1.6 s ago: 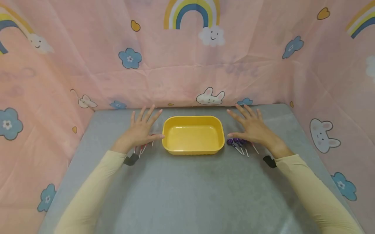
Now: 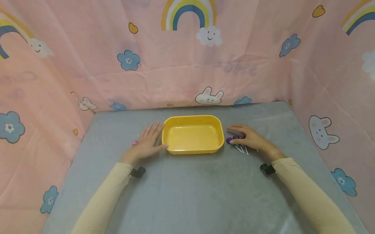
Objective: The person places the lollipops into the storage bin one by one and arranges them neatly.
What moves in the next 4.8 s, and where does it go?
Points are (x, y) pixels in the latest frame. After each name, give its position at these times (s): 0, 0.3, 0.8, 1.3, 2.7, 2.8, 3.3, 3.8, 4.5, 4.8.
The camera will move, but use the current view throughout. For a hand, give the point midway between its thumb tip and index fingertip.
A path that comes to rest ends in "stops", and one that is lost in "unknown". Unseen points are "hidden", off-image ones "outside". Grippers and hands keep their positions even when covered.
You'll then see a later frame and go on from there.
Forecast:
purple lollipop: (232, 143) (232, 143) (232, 143) (232, 143) (234, 132) (234, 131) (223, 125) (211, 122) (198, 122) (193, 122)
right hand: (233, 135) (233, 135) (233, 138) (233, 140) (236, 129) (236, 127) (225, 120) (215, 119) (203, 119) (198, 119)

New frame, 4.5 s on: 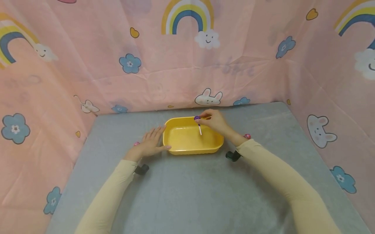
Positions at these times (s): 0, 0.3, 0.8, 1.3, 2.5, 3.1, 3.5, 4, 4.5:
purple lollipop: (198, 122) (193, 122) (187, 122) (180, 125) (173, 133) (173, 136) stops
right hand: (203, 120) (198, 120) (191, 120) (184, 123) (177, 130) (178, 133) stops

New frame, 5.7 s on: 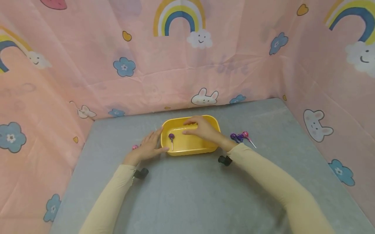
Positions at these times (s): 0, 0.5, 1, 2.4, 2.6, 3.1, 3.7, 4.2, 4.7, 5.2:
purple lollipop: (235, 139) (235, 139) (235, 139) (235, 139) (235, 139) (235, 139) (235, 138) (234, 137) (230, 127) (223, 122)
right hand: (188, 128) (211, 122) (226, 121) (237, 134) (237, 135) (237, 135) (237, 135) (236, 132) (232, 124) (225, 118)

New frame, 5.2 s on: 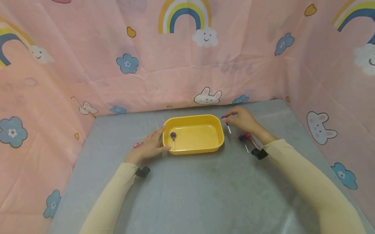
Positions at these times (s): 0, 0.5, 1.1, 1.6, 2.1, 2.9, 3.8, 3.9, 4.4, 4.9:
purple lollipop: (226, 122) (217, 119) (206, 117) (197, 116) (189, 118) (181, 126) (179, 133) (179, 134) stops
right hand: (228, 118) (221, 117) (209, 115) (200, 114) (192, 115) (184, 123) (184, 131) stops

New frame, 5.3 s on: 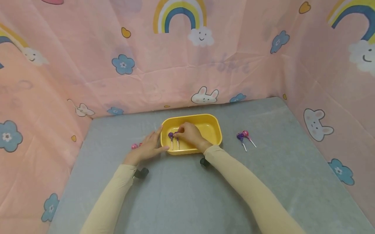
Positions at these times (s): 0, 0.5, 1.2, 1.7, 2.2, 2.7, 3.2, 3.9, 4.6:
right hand: (182, 134) (182, 135) (182, 135) (181, 135) (182, 135) (182, 135) (181, 133) (183, 132) (191, 128)

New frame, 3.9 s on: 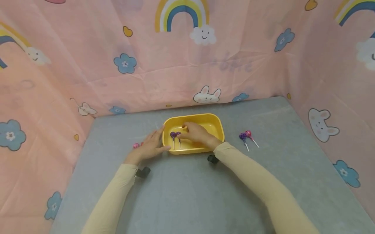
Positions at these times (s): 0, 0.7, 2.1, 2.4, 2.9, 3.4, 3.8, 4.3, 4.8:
right hand: (185, 132) (193, 127) (231, 114) (238, 118) (243, 125) (245, 131) (245, 134) stops

